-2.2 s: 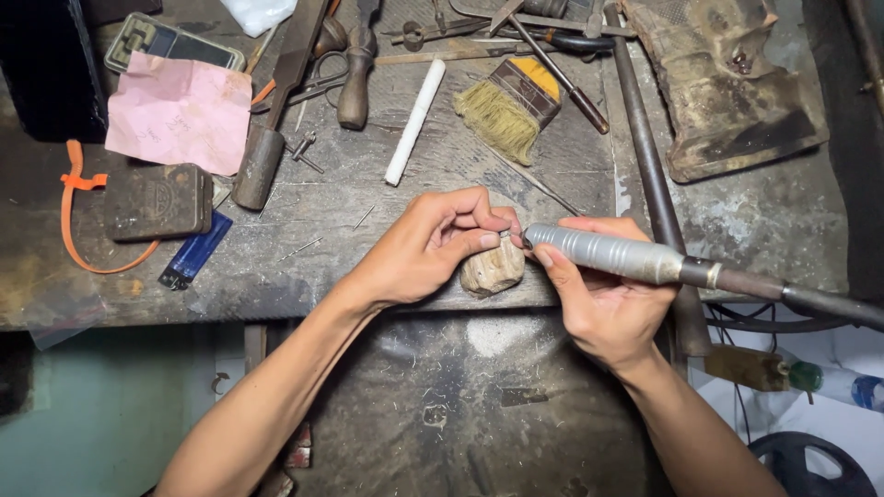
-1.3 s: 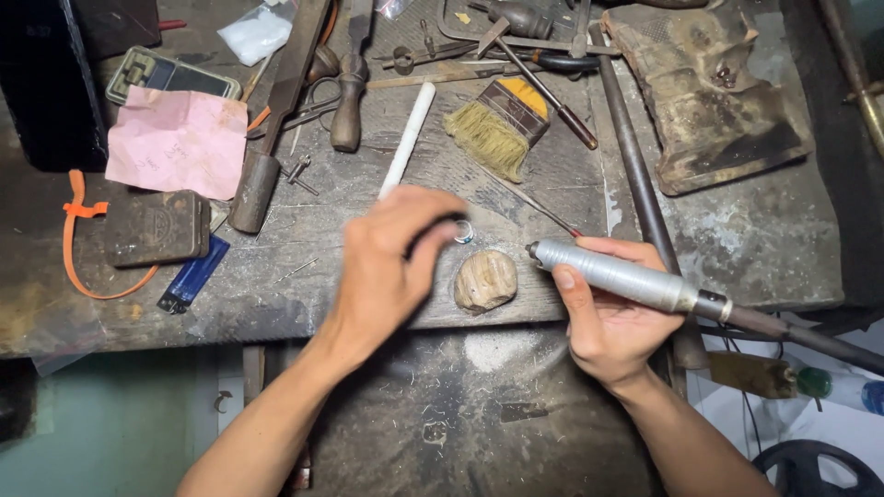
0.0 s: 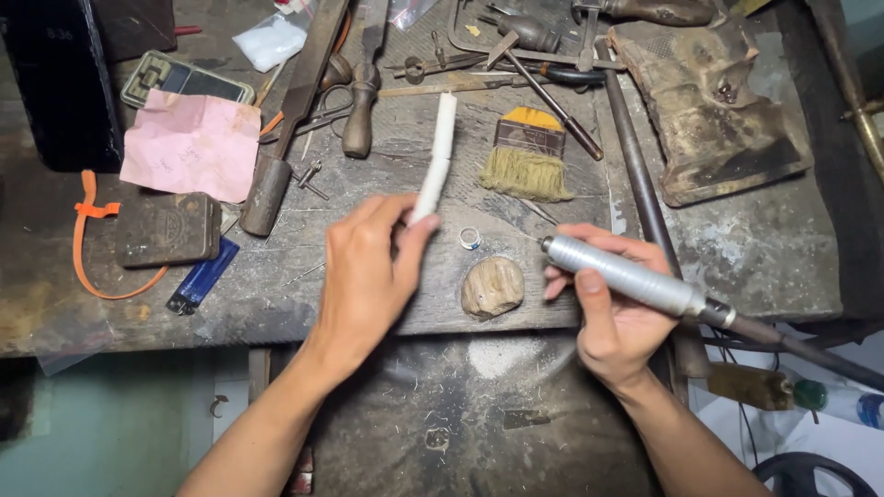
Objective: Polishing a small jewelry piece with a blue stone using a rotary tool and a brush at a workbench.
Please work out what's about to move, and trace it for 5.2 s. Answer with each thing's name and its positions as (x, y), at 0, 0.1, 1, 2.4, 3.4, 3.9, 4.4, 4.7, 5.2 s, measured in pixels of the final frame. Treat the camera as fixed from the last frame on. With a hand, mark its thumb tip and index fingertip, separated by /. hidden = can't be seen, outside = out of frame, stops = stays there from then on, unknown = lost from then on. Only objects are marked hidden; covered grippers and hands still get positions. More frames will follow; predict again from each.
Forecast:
silver ring with blue stone: (470, 239) (470, 239) (504, 258) stops
silver rotary tool handpiece: (628, 277) (635, 271) (618, 279) (615, 280) (614, 276) (614, 276) (614, 276) (610, 274) (632, 282)
white stick: (437, 159) (422, 166) (409, 159) stops
left hand: (436, 226)/(426, 209) (427, 214)/(405, 178) (498, 263)/(509, 248) (501, 261)/(501, 267) (500, 261)/(499, 268) (499, 261)/(495, 267) (501, 259)/(497, 269) (499, 260)/(494, 266) (495, 255)/(507, 253)
right hand: (584, 266)/(595, 243) (594, 258)/(604, 238) (573, 271)/(587, 256) (551, 272)/(576, 254) (547, 271)/(572, 252) (544, 269)/(570, 252) (540, 271)/(567, 254) (535, 269)/(561, 252) (562, 271)/(583, 250)

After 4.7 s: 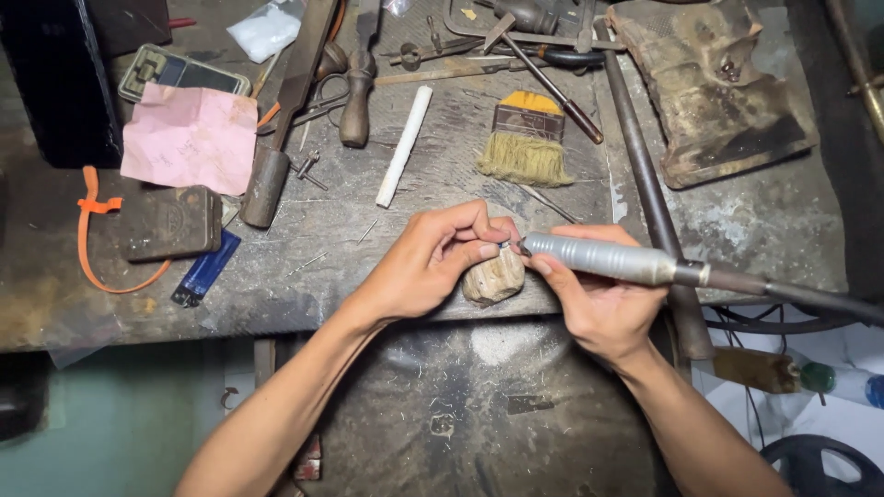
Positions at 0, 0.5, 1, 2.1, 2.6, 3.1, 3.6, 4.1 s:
silver rotary tool handpiece: (608, 260) (623, 262) (630, 257) (648, 257) (644, 258) stops
left hand: (496, 248)/(492, 254) (493, 243)/(504, 240) (484, 247)/(483, 227) (489, 239)/(501, 223) (497, 255)/(505, 234) (498, 252)/(504, 234) (496, 251)/(492, 245) (491, 247)/(498, 238)
right hand: (533, 256)/(559, 239) (559, 258)/(581, 236) (565, 252)/(585, 226) (579, 240)/(595, 210) (581, 238)/(594, 211) (576, 241)/(589, 214) stops

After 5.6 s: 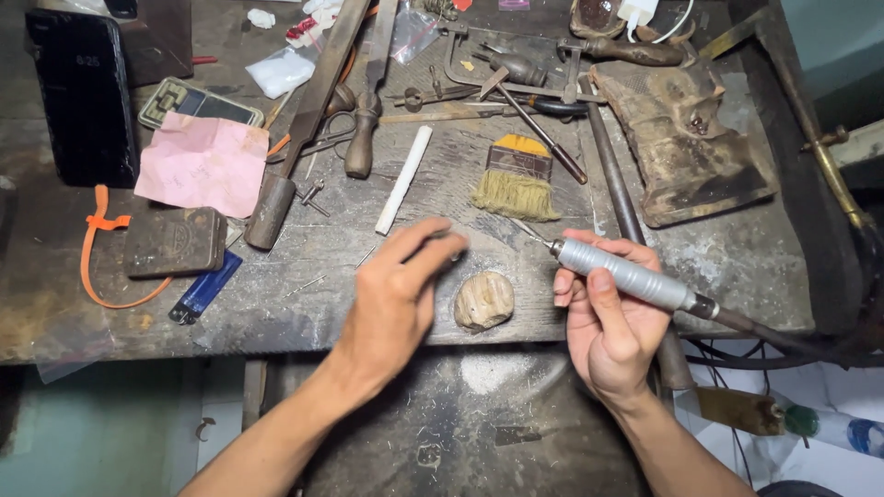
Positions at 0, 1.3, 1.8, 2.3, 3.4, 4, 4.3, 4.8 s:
silver rotary tool handpiece: (627, 276) (716, 199) (712, 205) (678, 228) stops
yellow-handled brush: (517, 175) (517, 175) (517, 175) (517, 175) (371, 182) (329, 215) (321, 220) (288, 270)
red-handled needle file: (532, 232) (532, 232) (525, 235) hidden (196, 318) (248, 254) stops
left hand: (440, 257)/(467, 251) (399, 406)/(429, 372) (605, 291)/(589, 289) (540, 223)/(577, 194) (321, 271)/(338, 247) (267, 264)/(275, 257) (282, 292)/(280, 288) (252, 274)/(256, 273)
right hand: (599, 270)/(608, 246) (745, 199)/(707, 189) (732, 228)/(715, 213) (581, 195)/(593, 156) (433, 179)/(396, 187) (390, 206)/(343, 211) (380, 207)/(334, 212) (355, 251)/(303, 257)

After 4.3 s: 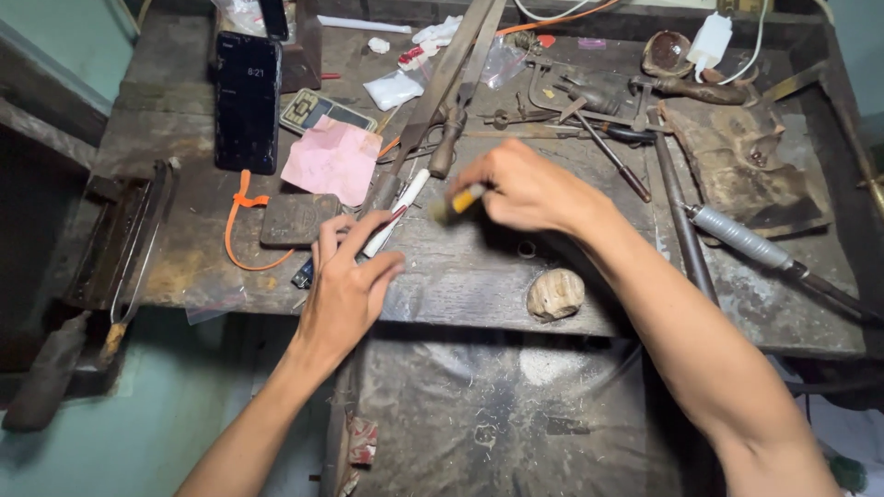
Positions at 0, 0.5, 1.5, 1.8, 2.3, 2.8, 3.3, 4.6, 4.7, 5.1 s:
yellow-handled brush: (457, 203) (433, 239) (466, 275) (463, 301) (409, 295) (421, 331) (545, 358) (484, 179) (483, 188) (476, 180)
red-handled needle file: (378, 231) (381, 229) (354, 256) stops
left hand: (400, 264)/(398, 260) (379, 246)/(383, 246) (413, 292)/(409, 269) (474, 424)/(501, 408) (483, 436)/(502, 410) (473, 441)/(503, 430) (477, 342)/(480, 337) (504, 378)/(537, 370) (498, 377)/(535, 368) (493, 381)/(534, 370)
right hand: (488, 201)/(447, 203) (467, 235)/(422, 236) (497, 271)/(470, 276) (506, 288)/(475, 299) (419, 302)/(403, 290) (451, 319)/(433, 318) (577, 363)/(542, 343) (507, 167)/(483, 175) (494, 188)/(477, 194) (523, 175)/(470, 176)

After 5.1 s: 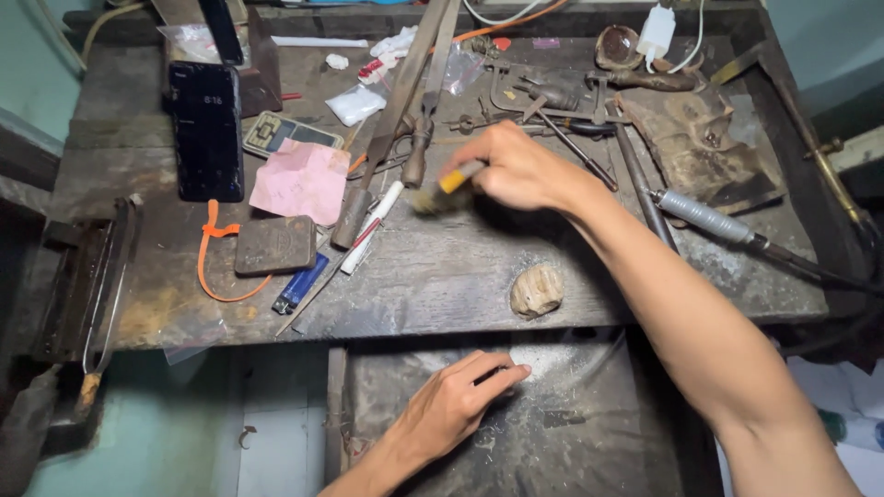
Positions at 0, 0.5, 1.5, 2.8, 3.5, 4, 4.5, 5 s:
silver ring with blue stone: hidden hidden (464, 269) hidden (501, 384) (467, 367) (442, 353) (451, 349)
yellow-handled brush: (445, 191) (463, 199) (542, 199) (492, 228) (516, 202) (496, 215) (481, 260) (493, 299)
left hand: (484, 385)/(522, 370) (459, 395)/(523, 362) (469, 278)/(492, 270) (449, 363)/(470, 350) (500, 389)/(493, 381) (473, 371)/(462, 380) (455, 351)/(432, 369) (462, 357)/(447, 353)
right hand: (492, 179)/(440, 185) (502, 194)/(463, 196) (559, 218)/(537, 183) (526, 228)/(490, 224) (547, 219)/(535, 202) (512, 258)/(509, 238) (488, 284)/(503, 286) (506, 329)/(521, 331)

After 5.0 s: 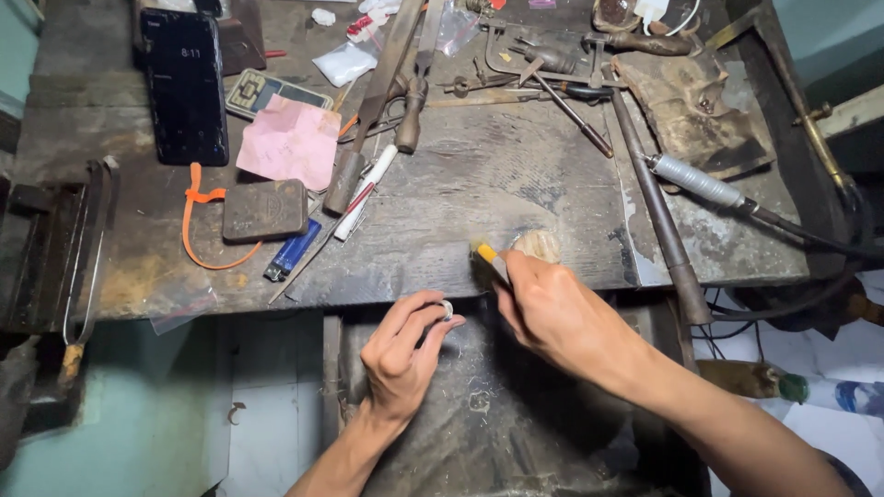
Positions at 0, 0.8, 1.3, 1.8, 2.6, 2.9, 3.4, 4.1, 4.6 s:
silver ring with blue stone: (446, 309) (446, 309) (459, 312) (470, 317) (475, 321) (476, 316) (485, 324) stops
yellow-handled brush: (488, 260) (463, 286) (587, 260) (601, 287) (609, 280) (603, 279) (583, 220) (600, 242) (584, 284)
left hand: (458, 317)/(443, 313) (460, 319)/(448, 314) (469, 321)/(457, 318) (482, 327)/(467, 325) (486, 334)/(472, 325) (480, 326)/(475, 320) (489, 335)/(482, 326) stops
right hand: (501, 289)/(516, 290) (530, 312)/(469, 282) (646, 292)/(602, 239) (645, 311)/(589, 279) (653, 311)/(621, 263) (632, 304)/(610, 264) (620, 218)/(568, 219) (664, 245)/(594, 244) (629, 302)/(578, 276)

